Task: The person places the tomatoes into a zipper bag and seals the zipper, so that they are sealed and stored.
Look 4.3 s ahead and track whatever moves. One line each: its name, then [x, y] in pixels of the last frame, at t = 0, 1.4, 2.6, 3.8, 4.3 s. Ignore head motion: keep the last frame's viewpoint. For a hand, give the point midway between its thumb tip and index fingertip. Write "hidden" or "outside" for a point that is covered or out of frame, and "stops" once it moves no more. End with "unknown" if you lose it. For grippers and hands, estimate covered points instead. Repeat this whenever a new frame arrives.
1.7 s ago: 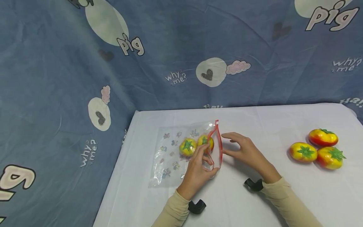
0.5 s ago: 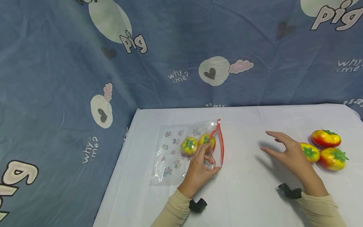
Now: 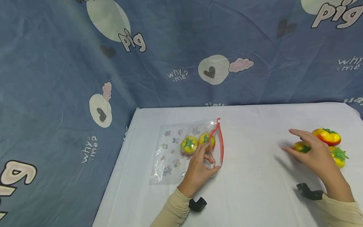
yellow-red toy tomato: [302, 149] [304, 150] [275, 146] [243, 144] [236, 143]
right hand: [280, 139] [294, 147] [270, 146] [239, 144] [232, 144]

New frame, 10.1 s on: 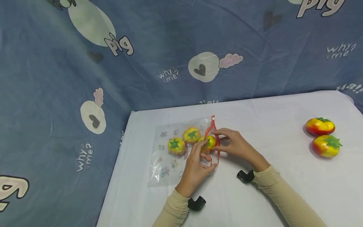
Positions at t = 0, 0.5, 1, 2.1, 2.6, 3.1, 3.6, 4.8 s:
right hand: [207, 142] [213, 138] [228, 135] [267, 132] [289, 132] [320, 131] [324, 136] [322, 140]

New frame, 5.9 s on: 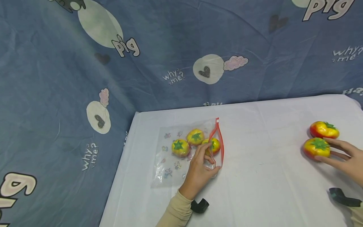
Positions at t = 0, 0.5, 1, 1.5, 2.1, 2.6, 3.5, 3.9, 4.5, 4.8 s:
yellow-red toy tomato: [316, 148] [307, 148] [297, 148] [285, 148] [268, 146] [253, 145] [235, 145] [230, 146] [222, 146] [219, 145]
right hand: [315, 144] [304, 145] [292, 146] [281, 147] [264, 145] [248, 145] [231, 146] [225, 147] [217, 146] [214, 146]

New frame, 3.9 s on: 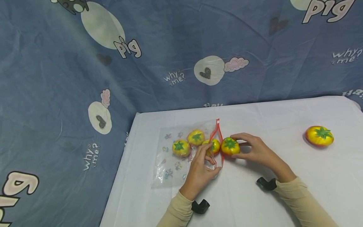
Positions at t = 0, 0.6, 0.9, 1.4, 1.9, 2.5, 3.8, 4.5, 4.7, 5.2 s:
yellow-red toy tomato: [230, 147] [223, 146] [220, 146] [217, 146] [214, 146] stops
right hand: [225, 148] [218, 147] [215, 147] [210, 147] [208, 146] [207, 147] [211, 145] [225, 140] [230, 139] [249, 133]

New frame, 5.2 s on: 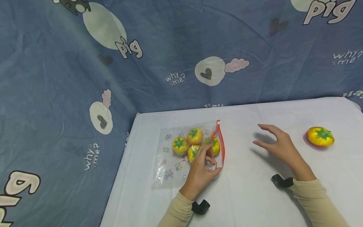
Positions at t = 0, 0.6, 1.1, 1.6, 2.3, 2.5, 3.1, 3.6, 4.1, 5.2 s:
yellow-red toy tomato: [320, 137] [320, 137] [320, 137] [320, 137] [320, 136] [320, 136] [314, 135] [301, 135] [282, 138] [252, 143]
right hand: [250, 134] [275, 130] [297, 129] [313, 129] [317, 133] [315, 132] [309, 132] [293, 133] [275, 137] [245, 143]

